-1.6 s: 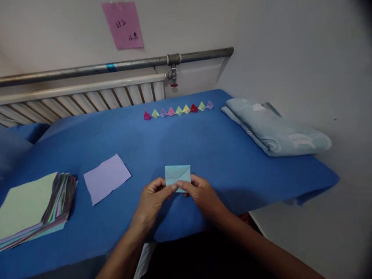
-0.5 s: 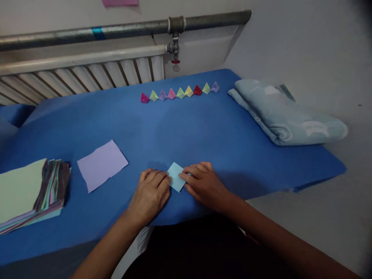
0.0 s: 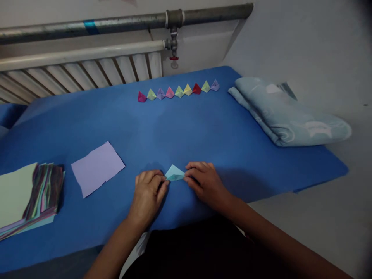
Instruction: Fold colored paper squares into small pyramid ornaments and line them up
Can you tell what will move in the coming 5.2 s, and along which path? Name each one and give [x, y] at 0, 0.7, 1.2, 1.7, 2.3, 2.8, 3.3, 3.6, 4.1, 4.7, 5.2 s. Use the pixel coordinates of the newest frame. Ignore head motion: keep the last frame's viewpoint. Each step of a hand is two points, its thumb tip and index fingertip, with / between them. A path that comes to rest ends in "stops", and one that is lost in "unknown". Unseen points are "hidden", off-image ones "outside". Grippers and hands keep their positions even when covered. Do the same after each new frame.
light blue origami paper: [174, 174] [175, 173] [175, 174] [176, 173] [173, 173] [176, 170] [179, 173] [180, 174] [181, 174] [177, 162] [177, 165]
left hand: [167, 181]/[166, 180] [167, 174]/[164, 179] [167, 174]/[168, 174] [167, 185]/[176, 176] [157, 194]/[169, 181] [171, 185]/[179, 172] [178, 180]/[178, 173] [178, 178]/[175, 178] [171, 175]/[175, 169] [174, 168]/[179, 162] [176, 167]/[178, 167]
right hand: [185, 176]/[184, 178] [187, 173]/[187, 177] [186, 174]/[188, 177] [192, 170]/[195, 171] [178, 201]/[173, 180] [178, 201]/[173, 179] [201, 184]/[197, 174] [204, 182]/[198, 174] [204, 183]/[199, 176] [178, 166]/[176, 161] [183, 167]/[178, 164]

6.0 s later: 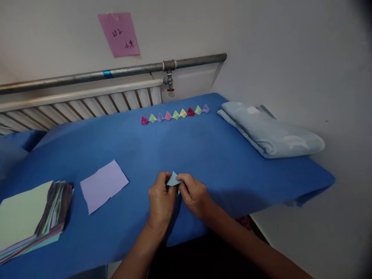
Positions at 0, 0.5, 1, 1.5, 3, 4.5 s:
light blue origami paper: [174, 181] [174, 179] [175, 180] [171, 183] [174, 189] [175, 192]
left hand: [172, 179]/[173, 176] [171, 177]/[173, 172] [171, 183]/[172, 179] [170, 183]/[163, 176] [170, 180]/[171, 186] [171, 201]/[175, 189]
right hand: [183, 183]/[174, 179] [183, 180]/[175, 177] [182, 178]/[175, 178] [180, 179]/[177, 176] [176, 195]/[173, 187] [182, 192]/[176, 191]

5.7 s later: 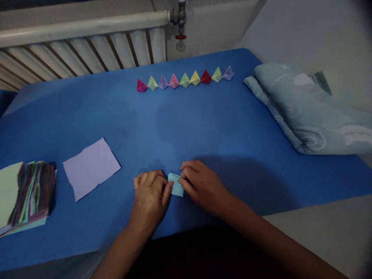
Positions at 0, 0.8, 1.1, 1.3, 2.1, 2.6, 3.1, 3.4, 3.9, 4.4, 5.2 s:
light blue origami paper: [176, 184] [176, 185] [176, 185] [177, 185] [180, 183] [179, 193] [174, 189] [176, 189] [174, 193] stops
left hand: [170, 181]/[168, 185] [167, 186]/[174, 183] [171, 178]/[178, 173] [170, 181]/[173, 178] [180, 182]/[169, 192] [177, 193]/[168, 197] [170, 188]/[173, 188] [166, 188]/[175, 188] [167, 201]/[171, 196] [169, 201]/[174, 199] [171, 201]/[178, 192]
right hand: [180, 177]/[181, 182] [185, 177]/[183, 177] [189, 176]/[186, 173] [194, 176]/[191, 172] [182, 185]/[186, 197] [183, 194]/[186, 203] [183, 190]/[177, 188] [182, 185]/[175, 182] [186, 197]/[174, 190] [185, 198]/[174, 195] [186, 197]/[179, 192]

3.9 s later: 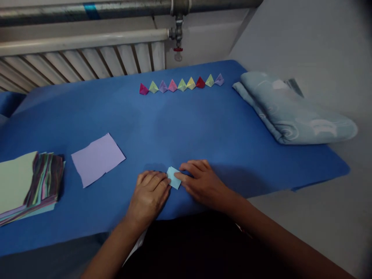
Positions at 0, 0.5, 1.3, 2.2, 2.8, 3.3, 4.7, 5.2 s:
left hand: [169, 184]/[172, 180] [170, 184]/[175, 183] [172, 185]/[178, 176] [170, 177]/[173, 170] [170, 171]/[171, 167] [171, 169]/[169, 166] [176, 175]/[172, 179] [176, 172]/[174, 176]
right hand: [185, 181]/[175, 175] [184, 182]/[175, 180] [185, 180]/[179, 177] [180, 173]/[180, 175] [180, 170]/[181, 175] [179, 171]/[181, 174] [191, 171]/[191, 171] [192, 172]/[192, 173]

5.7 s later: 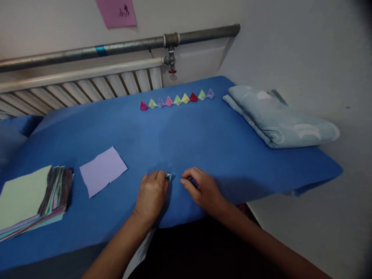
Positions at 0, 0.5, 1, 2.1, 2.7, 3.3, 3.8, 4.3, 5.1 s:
light blue origami paper: [169, 177] [173, 170] [173, 174] [177, 183] [176, 185] [169, 182] [168, 183] [168, 187] [169, 187]
left hand: [165, 176]/[166, 181] [169, 173]/[172, 170] [172, 175]/[173, 173] [179, 187]/[178, 198] [175, 183]/[174, 194] [170, 180]/[168, 187] [169, 179]/[165, 186] [162, 185]/[162, 185] [165, 193]/[167, 188]
right hand: [183, 178]/[183, 180] [176, 172]/[174, 172] [179, 173]/[175, 174] [176, 175]/[179, 183] [173, 176]/[177, 181] [174, 181]/[176, 184] [176, 187]/[168, 186] [172, 195]/[167, 190] [172, 194]/[171, 190]

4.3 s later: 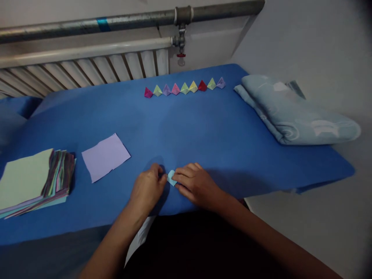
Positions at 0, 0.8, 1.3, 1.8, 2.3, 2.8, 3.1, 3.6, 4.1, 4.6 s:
left hand: [166, 175]/[166, 175] [169, 183]/[171, 178] [168, 181]/[171, 178] [168, 178]/[169, 177] [168, 174]/[168, 176] [170, 173]/[168, 176] [172, 171]/[168, 176] [173, 172]/[168, 176] [171, 172]/[164, 174] [167, 174]/[159, 174]
right hand: [176, 185]/[171, 181] [177, 185]/[175, 180] [179, 179]/[176, 181] [179, 177]/[177, 178] [178, 173]/[178, 177] [177, 174]/[179, 176] [177, 174]/[180, 177] [178, 172]/[180, 175] stops

